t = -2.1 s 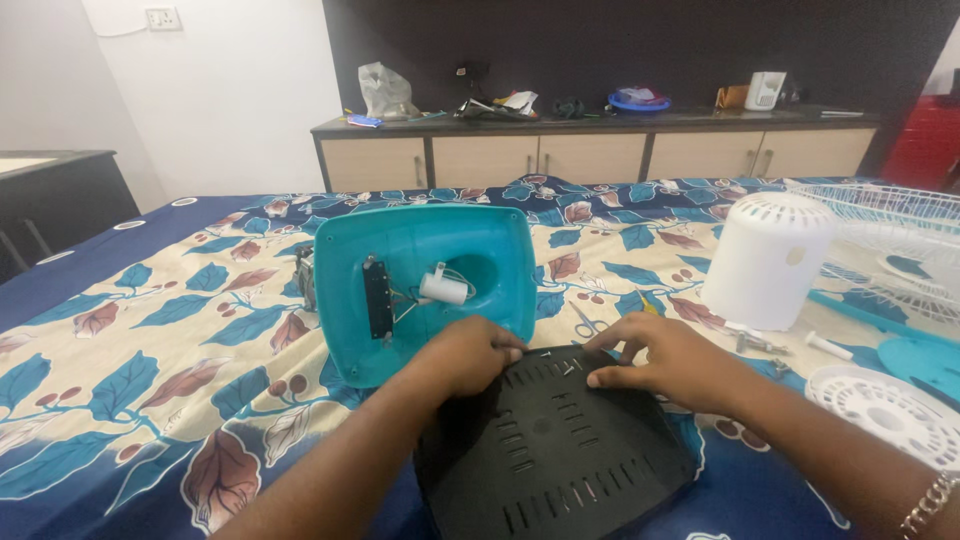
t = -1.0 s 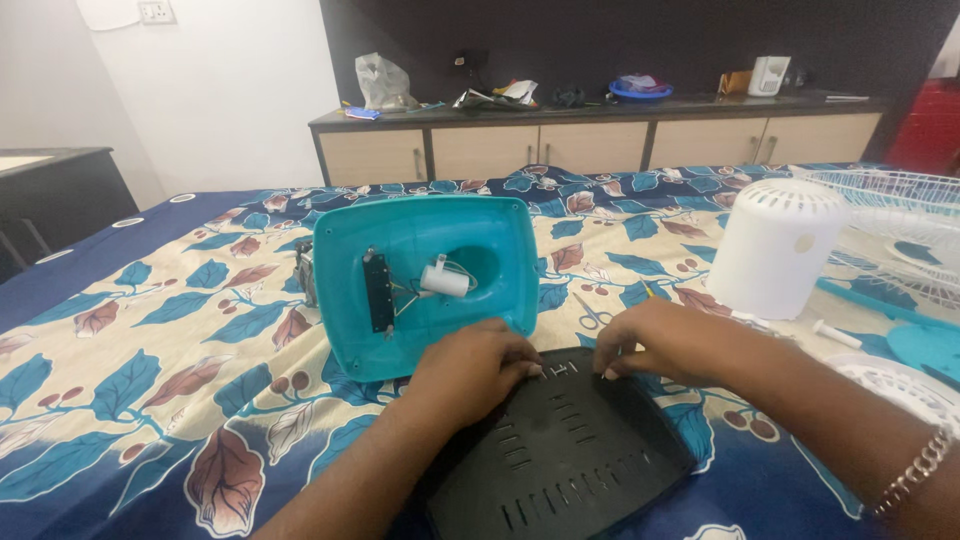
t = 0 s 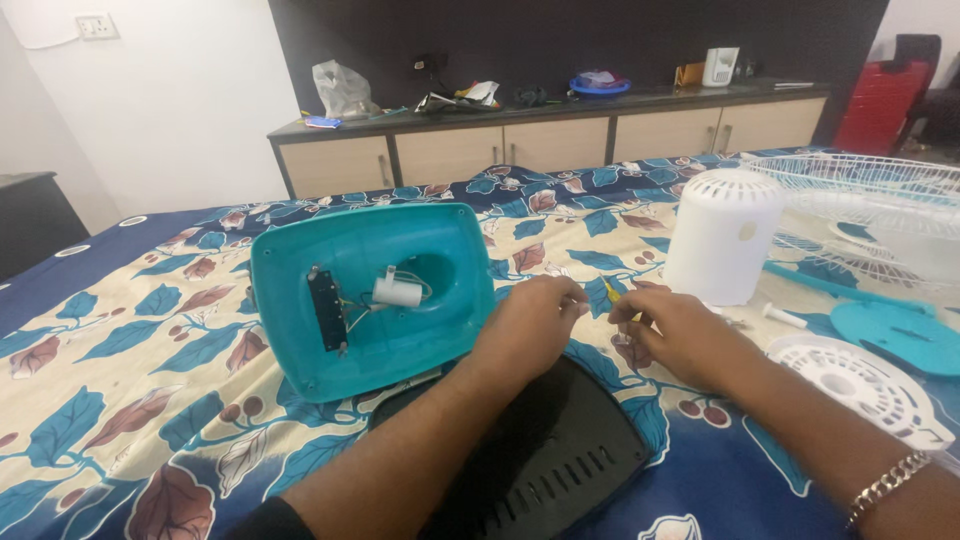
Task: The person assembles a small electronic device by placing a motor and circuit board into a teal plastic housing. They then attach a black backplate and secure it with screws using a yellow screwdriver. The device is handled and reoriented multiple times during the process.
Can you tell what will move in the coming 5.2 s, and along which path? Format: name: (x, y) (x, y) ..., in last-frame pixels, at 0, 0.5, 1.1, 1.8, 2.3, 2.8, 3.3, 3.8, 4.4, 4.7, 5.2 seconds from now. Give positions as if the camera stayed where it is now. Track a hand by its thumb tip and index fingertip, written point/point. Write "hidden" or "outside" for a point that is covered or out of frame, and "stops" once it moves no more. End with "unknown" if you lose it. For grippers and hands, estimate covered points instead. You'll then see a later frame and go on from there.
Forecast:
black plastic backplate: (537, 450) (537, 450) (537, 450) (537, 450) (537, 450) (520, 443) (481, 405) (439, 268) (404, 290) (395, 289) (387, 290)
left hand: (583, 306)/(580, 299) (540, 382)/(539, 365) (596, 307)/(595, 280) (573, 321)/(569, 281) (401, 390)/(386, 369) (382, 421)/(356, 396) (336, 347)/(350, 341) (222, 321)/(242, 291) (251, 308)/(263, 287) (258, 311)/(253, 288) (255, 314)/(250, 295)
right hand: (624, 324)/(618, 321) (603, 351)/(594, 334) (596, 311)/(587, 313) (609, 326)/(611, 323) (587, 335)/(596, 331) (549, 372)/(558, 357) (553, 326)/(568, 332) (501, 225)/(459, 247) (490, 260)/(492, 230) (482, 266)/(491, 234) (482, 258)/(485, 235)

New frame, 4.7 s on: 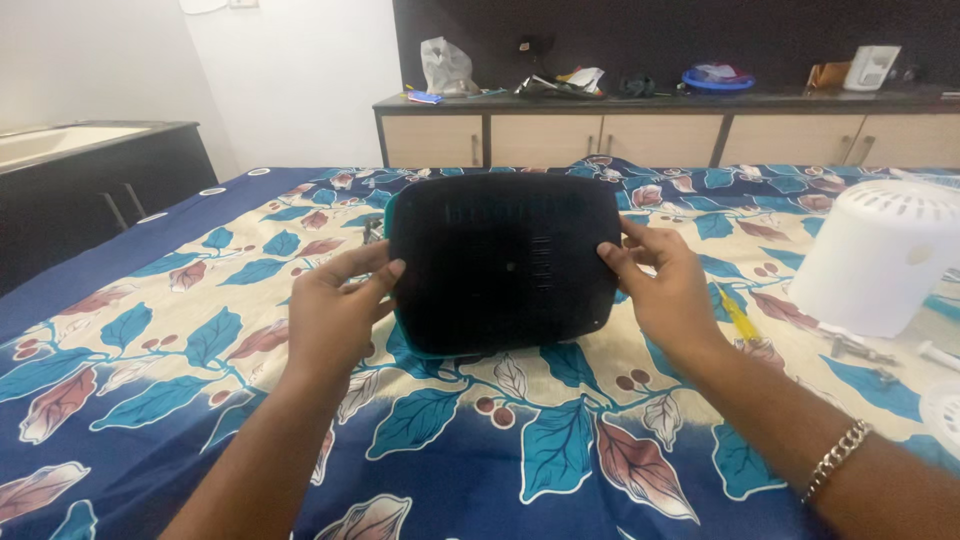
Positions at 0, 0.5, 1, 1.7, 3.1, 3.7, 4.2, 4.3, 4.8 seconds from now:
small silver screw: hidden hidden hidden hidden hidden (627, 258) (577, 192) stops
left hand: (397, 267)/(389, 245) (393, 269)/(385, 252) (397, 276)/(381, 251) (417, 256)/(405, 234) (451, 281)/(411, 264) (446, 282)/(408, 262) (441, 282)/(404, 255) (438, 282)/(406, 250) (428, 280)/(418, 249)
right hand: (606, 250)/(615, 219) (608, 242)/(611, 219) (609, 255)/(611, 232) (593, 230)/(578, 230) (713, 363)/(719, 362) (633, 265)/(633, 262) (587, 201)/(588, 201) stops

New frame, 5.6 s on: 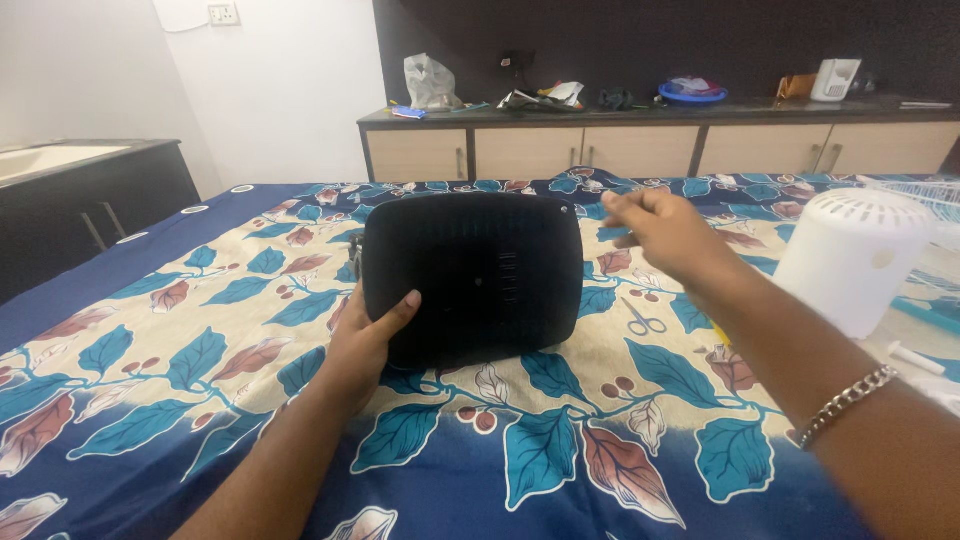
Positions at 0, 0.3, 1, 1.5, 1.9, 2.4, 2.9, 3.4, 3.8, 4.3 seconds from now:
black plastic backplate: (474, 279) (479, 281) (495, 284) stops
yellow screwdriver: (720, 332) (720, 332) (671, 255) (629, 215) (641, 227) (627, 224) (612, 219) (588, 208) stops
left hand: (417, 296)/(401, 272) (431, 294)/(370, 258) (523, 225)/(523, 139) (561, 231)/(560, 192) (567, 222)/(556, 195) (571, 220)/(558, 198) (567, 213)/(558, 202) (561, 211)/(552, 202) (561, 213)/(550, 203) (566, 212)/(561, 198)
right hand: (612, 201)/(612, 219) (684, 281)/(702, 270) (674, 267)/(675, 272) (615, 228)/(620, 203) (614, 237)/(625, 217) (599, 235)/(614, 216) (579, 225)/(604, 184) (577, 220)/(564, 185) (558, 231)/(555, 186) (584, 233)/(577, 197)

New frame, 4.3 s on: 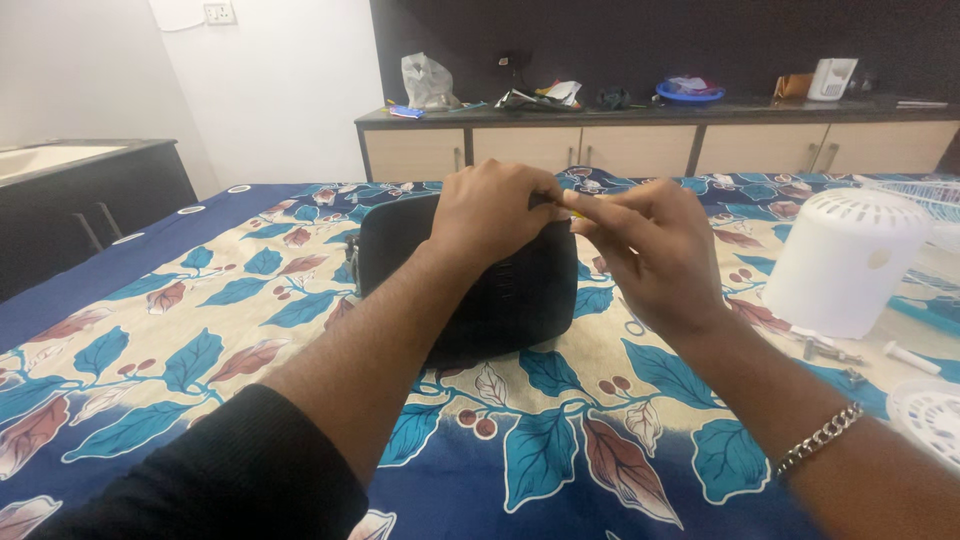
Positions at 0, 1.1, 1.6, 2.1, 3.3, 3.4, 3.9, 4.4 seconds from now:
right hand: (579, 234)/(572, 198) (593, 226)/(585, 179) (595, 241)/(586, 187) (593, 240)/(572, 196) (594, 240)/(580, 205) (597, 243)/(583, 198) (591, 248)/(577, 204) (602, 238)/(585, 200)

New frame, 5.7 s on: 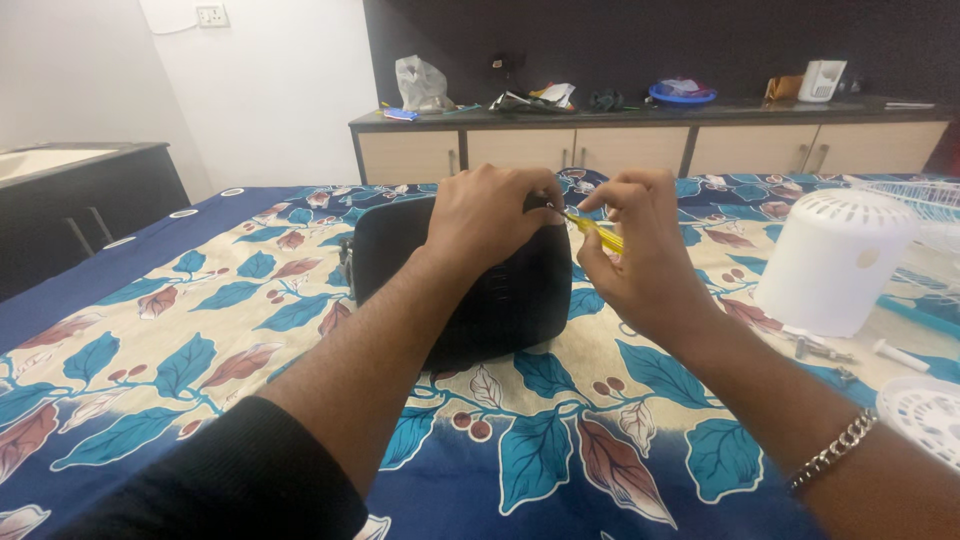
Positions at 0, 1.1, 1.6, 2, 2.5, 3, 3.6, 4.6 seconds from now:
black plastic backplate: (483, 287) (485, 286) (484, 287) (479, 286) (490, 300) (489, 303) (453, 312) (424, 317)
yellow screwdriver: (600, 233) (578, 227) (642, 198) (623, 212) (590, 248) (593, 245) (503, 246) (474, 264)
small silver screw: (549, 206) (550, 204) (551, 209) hidden hidden hidden (445, 261) hidden
left hand: (555, 218)/(551, 205) (552, 219)/(549, 194) (553, 223)/(552, 201) (549, 215)/(544, 206) (552, 208)/(547, 209) (556, 209)/(550, 211) (442, 265)/(411, 224) (370, 264)/(329, 209)
right hand: (589, 239)/(592, 201) (563, 260)/(575, 240) (625, 192)/(627, 188) (589, 217)/(596, 217) (554, 261)/(575, 254) (550, 258)/(576, 235) (459, 261)/(451, 259) (440, 283)/(449, 288)

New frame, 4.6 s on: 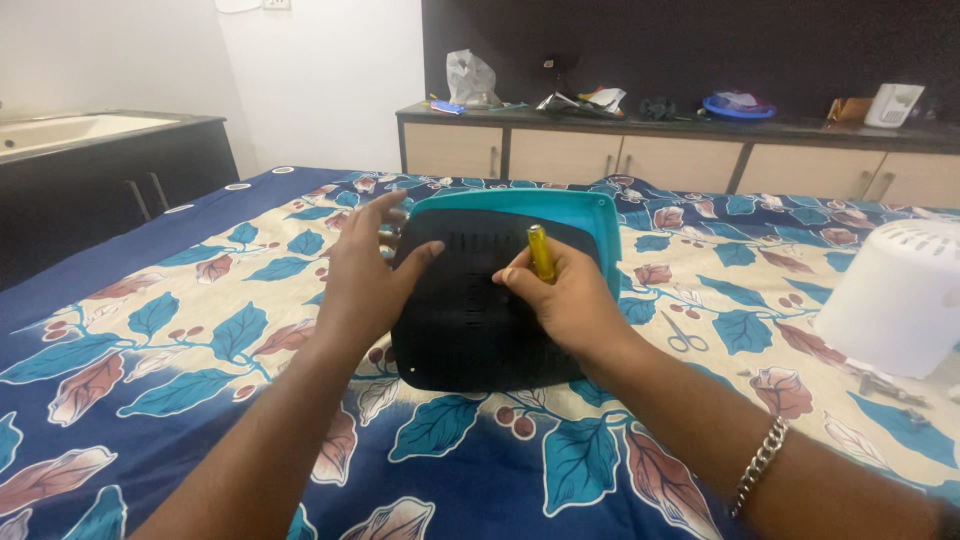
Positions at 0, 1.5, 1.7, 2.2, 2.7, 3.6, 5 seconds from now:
black plastic backplate: (483, 303) (522, 273) (528, 272) (524, 271) (515, 272) (545, 274) (530, 297)
yellow screwdriver: (540, 255) (656, 269) (660, 266) (653, 270) (651, 258) (631, 212) (516, 217)
left hand: (438, 246)/(403, 189) (434, 256)/(417, 230) (442, 253)/(424, 226) (446, 247)/(408, 192) (442, 243)/(423, 205) (480, 237)/(454, 204) (479, 254)/(445, 214)
right hand: (506, 271)/(512, 277) (626, 260)/(626, 243) (634, 262)/(633, 242) (625, 265)/(626, 243) (621, 251)/(607, 249) (579, 214)/(576, 205) (485, 223)/(498, 209)

